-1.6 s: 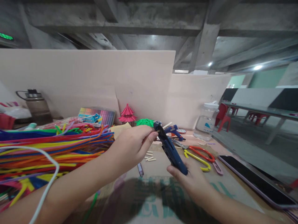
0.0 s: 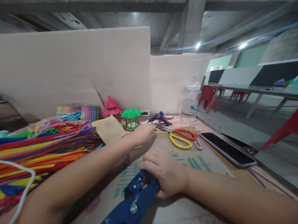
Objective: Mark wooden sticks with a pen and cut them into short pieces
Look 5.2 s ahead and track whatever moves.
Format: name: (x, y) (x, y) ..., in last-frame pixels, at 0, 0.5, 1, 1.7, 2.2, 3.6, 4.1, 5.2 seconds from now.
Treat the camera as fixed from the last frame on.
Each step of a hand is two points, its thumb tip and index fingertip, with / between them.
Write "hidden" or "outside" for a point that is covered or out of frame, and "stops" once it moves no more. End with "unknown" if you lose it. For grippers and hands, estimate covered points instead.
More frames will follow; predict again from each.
blue cutting pliers: (135, 201) (129, 196) (148, 152) (153, 138) (152, 138) (150, 139) (150, 139) (152, 135)
thin wooden stick: (161, 132) (150, 124) (129, 109) (117, 118) (127, 124) (125, 123) (127, 123) (129, 119)
right hand: (145, 189)/(139, 174) (148, 184)/(140, 170) (144, 164)/(145, 156) (148, 151)/(149, 145) (148, 154)/(149, 150) (146, 153)/(149, 154) (146, 152)/(151, 156) (148, 148)/(155, 152)

